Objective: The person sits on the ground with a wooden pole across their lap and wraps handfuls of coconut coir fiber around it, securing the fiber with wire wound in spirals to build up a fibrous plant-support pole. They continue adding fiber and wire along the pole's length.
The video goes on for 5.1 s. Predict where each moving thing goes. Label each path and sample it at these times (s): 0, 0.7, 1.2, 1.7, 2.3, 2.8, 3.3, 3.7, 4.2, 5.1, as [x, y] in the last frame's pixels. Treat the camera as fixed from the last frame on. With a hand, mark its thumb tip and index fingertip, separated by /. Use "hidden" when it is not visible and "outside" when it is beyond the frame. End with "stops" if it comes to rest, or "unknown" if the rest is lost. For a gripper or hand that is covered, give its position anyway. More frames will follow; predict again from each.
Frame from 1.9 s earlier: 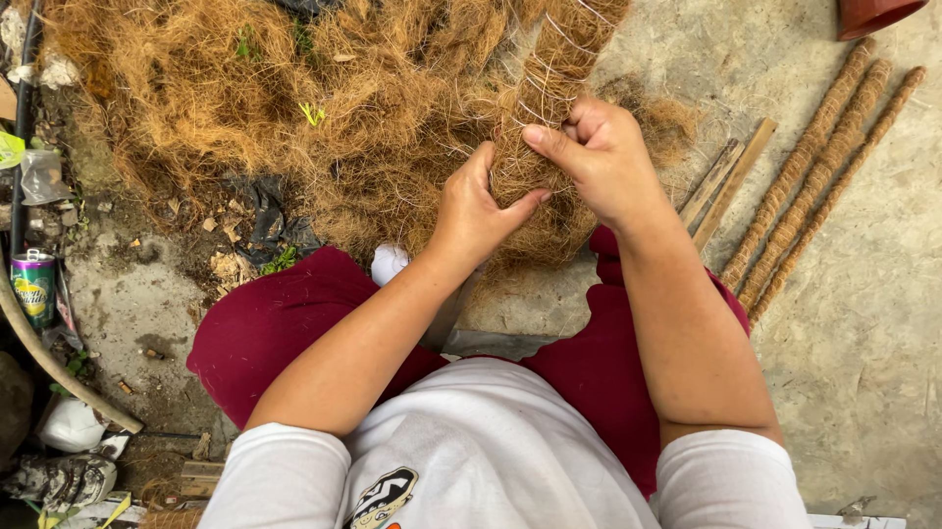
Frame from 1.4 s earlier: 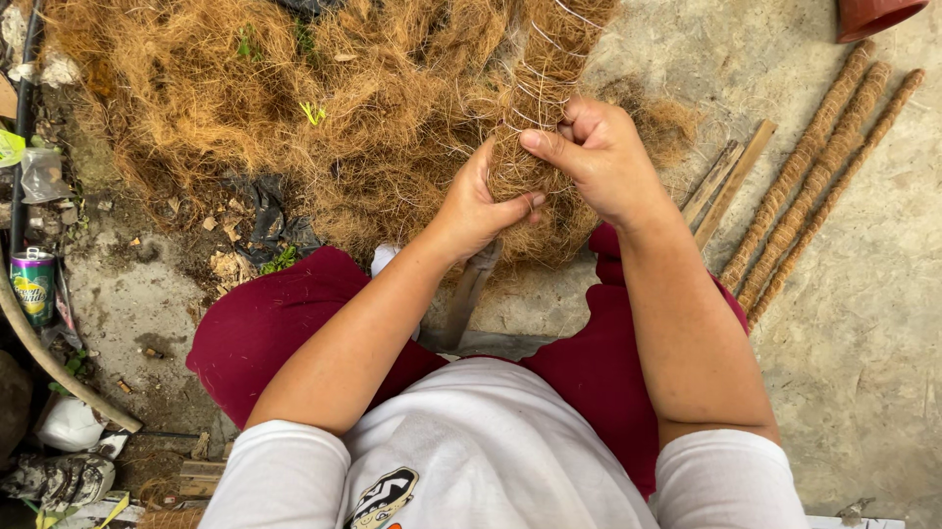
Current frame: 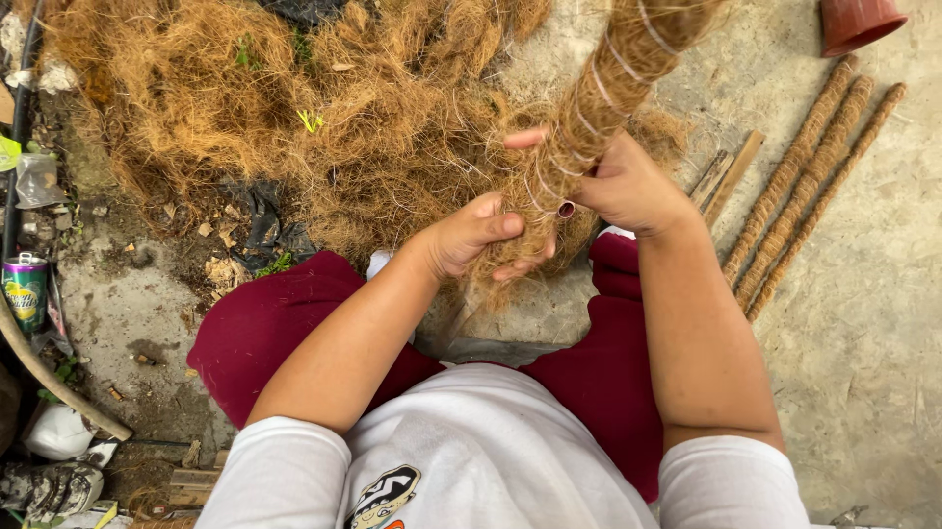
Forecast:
coir-wrapped wooden pole: [559, 165] [529, 137] [482, 135] [511, 146] [517, 141] [512, 139] [487, 138] [478, 135] [498, 152] [496, 144]
white string spool with red base: [564, 210] [557, 202] [552, 196] [552, 196] hidden hidden [526, 183] stops
left hand: [512, 218]/[542, 229] [482, 179]/[521, 152] [477, 156]/[492, 150] [474, 172]/[524, 223] [513, 156]/[549, 174] [514, 172]/[499, 133] [502, 159]/[490, 128] [487, 151]/[480, 122] [479, 176]/[515, 182] [494, 163]/[494, 137]
right hand: [552, 179]/[540, 161] [538, 155]/[553, 158] [538, 165]/[555, 176] [532, 157]/[534, 157] [537, 157]/[531, 152] [528, 144]/[535, 133] [578, 181]/[567, 193] [534, 157]/[537, 148] [515, 175]/[523, 150] [525, 164]/[539, 175]

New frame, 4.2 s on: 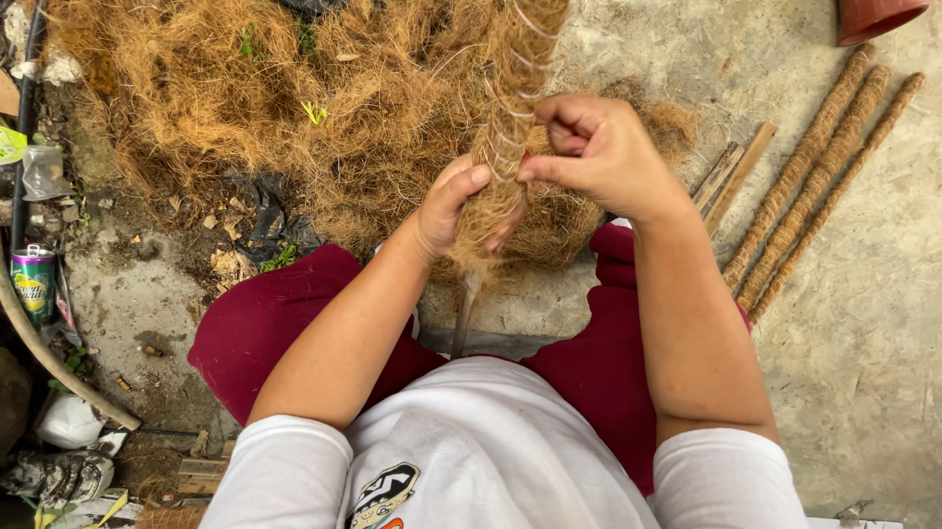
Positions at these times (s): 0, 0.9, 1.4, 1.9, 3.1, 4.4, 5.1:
coir-wrapped wooden pole: [505, 144] [502, 136] [522, 140] [535, 136] [545, 125] [509, 124] [490, 117]
left hand: [485, 169]/[521, 175] [500, 155]/[500, 129] [496, 155]/[529, 182] [500, 167]/[537, 162] [503, 155]/[538, 158] [474, 139]/[523, 187] [480, 140]/[508, 121]
right hand: [522, 168]/[530, 142] [532, 157]/[546, 168] [537, 173]/[553, 157] [519, 158]/[545, 116] [528, 180]/[545, 126] [514, 184]/[505, 152] [560, 128]/[552, 128]

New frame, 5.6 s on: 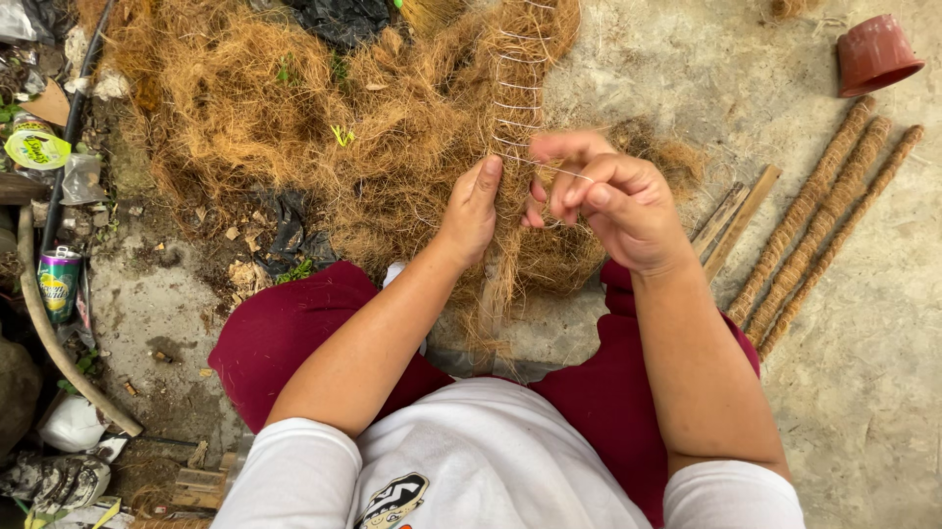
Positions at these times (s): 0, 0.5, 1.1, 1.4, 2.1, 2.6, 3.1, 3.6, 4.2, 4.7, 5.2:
coir-wrapped wooden pole: [511, 147] [507, 148] [549, 155] [553, 147] [540, 154] [550, 154] [498, 151] [528, 160] [530, 153] [518, 158] [542, 161]
left hand: [489, 154]/[534, 171] [478, 151]/[528, 173] [512, 167]/[562, 198] [526, 198]/[534, 172] [515, 184]/[540, 193] [513, 183]/[555, 191] [480, 164]/[517, 176] [494, 168]/[539, 233] [519, 178]/[539, 176] [489, 159]/[533, 187] [510, 163]/[563, 186]
right hand: [591, 192]/[574, 196] [549, 169]/[550, 165] [542, 204]/[556, 172] [535, 171]/[565, 143] [558, 178]/[558, 141] [544, 170]/[567, 143] [560, 181]/[576, 197] [542, 183]/[538, 162] [551, 176]/[572, 163] [546, 175]/[560, 176] [534, 173]/[547, 138]

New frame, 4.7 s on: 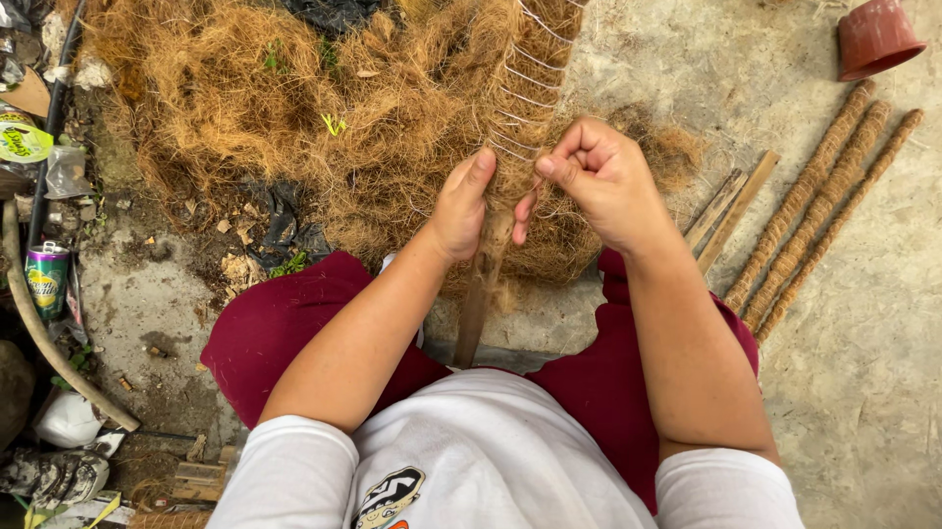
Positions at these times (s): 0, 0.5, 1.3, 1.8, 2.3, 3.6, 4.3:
coir-wrapped wooden pole: [514, 147] [538, 150] [518, 147] [522, 149] [510, 147] [399, 120] [383, 121]
white string spool with red base: [478, 184] [478, 184] [478, 184] [478, 184] [478, 184] [478, 184] [501, 191]
left hand: [485, 148]/[530, 176] [506, 152]/[559, 175] [474, 146]/[535, 152] [482, 162]/[517, 137] [477, 151]/[517, 147] [407, 99]/[404, 85] [396, 119]/[394, 101]
right hand: [543, 165]/[557, 165] [530, 163]/[543, 126] [532, 170]/[551, 173] [538, 177]/[552, 183] [531, 161]/[537, 164] [533, 169]/[533, 150] [503, 205]/[489, 174]

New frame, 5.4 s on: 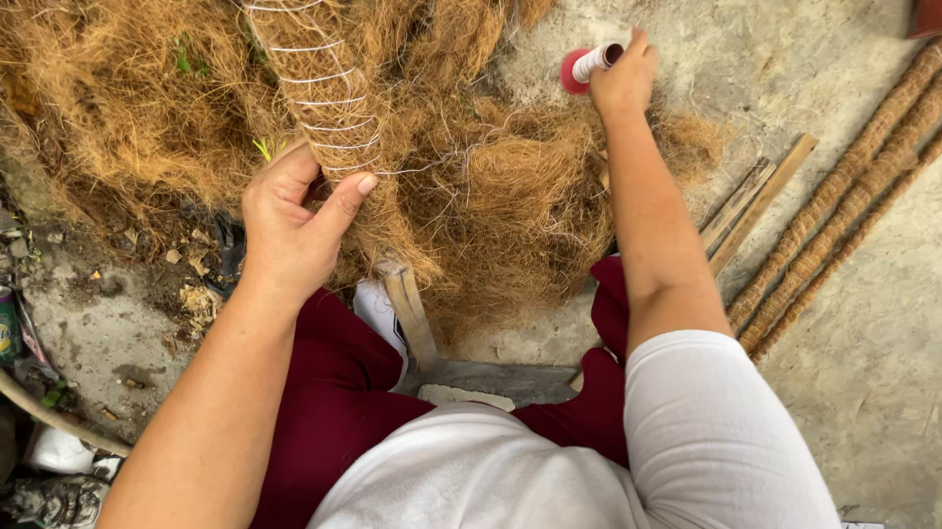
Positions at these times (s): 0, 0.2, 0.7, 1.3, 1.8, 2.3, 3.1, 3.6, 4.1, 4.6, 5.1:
coir-wrapped wooden pole: [347, 151] [351, 156] [396, 157] [449, 146] [502, 174] [494, 181] [486, 195] [485, 205] [479, 205] [491, 198] [508, 193]
handful of coconut coir fiber: [523, 173] [523, 173] [502, 185] [605, 232] [516, 251] [534, 225] [547, 230] [532, 250] [540, 250] [526, 255] [510, 276]
left hand: [371, 178]/[360, 150] [370, 174]/[363, 148] [408, 156]/[387, 135] [463, 143]/[439, 137] [507, 193]/[514, 160] [499, 218]/[503, 192] [488, 232]/[489, 217] [485, 244]/[501, 214] [480, 245]/[494, 211] [494, 234]/[502, 196] [510, 230]/[516, 201]
right hand: [588, 46]/outside [537, 87]/[538, 80] [514, 207]/[546, 170] [632, 244]/[621, 174] [528, 201]/[533, 184] [534, 189]/[537, 154] [575, 175]/[578, 152] [516, 216]/[533, 155] [558, 205]/[564, 158] [533, 201]/[535, 160] [512, 212]/[496, 187]

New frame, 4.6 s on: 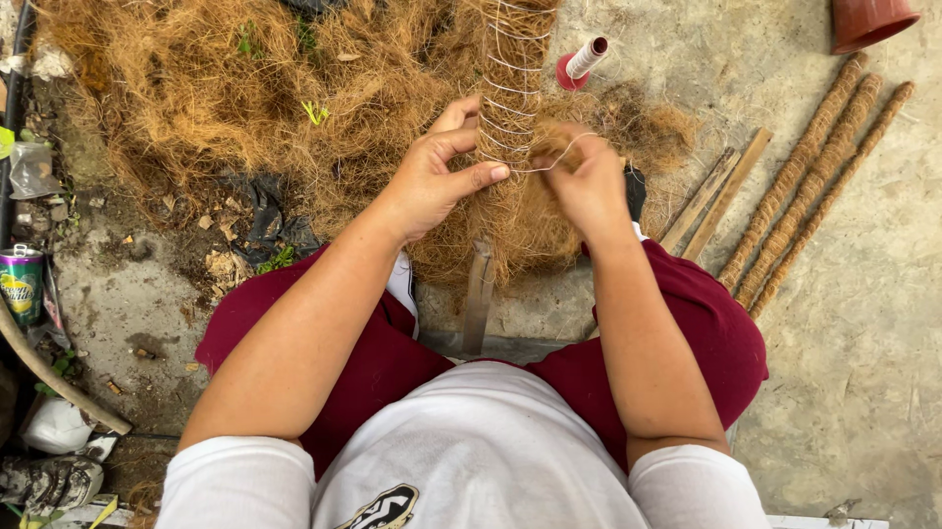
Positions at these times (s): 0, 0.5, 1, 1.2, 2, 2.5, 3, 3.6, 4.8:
handful of coconut coir fiber: [536, 191] [522, 211] [528, 203] [523, 203] [497, 214] [484, 195] [486, 203] [471, 208] [469, 211]
left hand: [508, 174]/[514, 145] [521, 171]/[525, 153] [517, 165]/[525, 140] [515, 158]/[521, 129] [521, 159]/[522, 135] [414, 70]/[456, 59] [479, 132]/[496, 115] [504, 128]/[499, 119] [502, 128]/[493, 126]
right hand: [537, 165]/[539, 130] [519, 176]/[505, 154] [559, 175]/[524, 163] [540, 181]/[522, 139] [505, 185]/[501, 144] [512, 184]/[510, 140] [515, 187]/[507, 140] [505, 196]/[492, 151] [515, 190]/[496, 152]

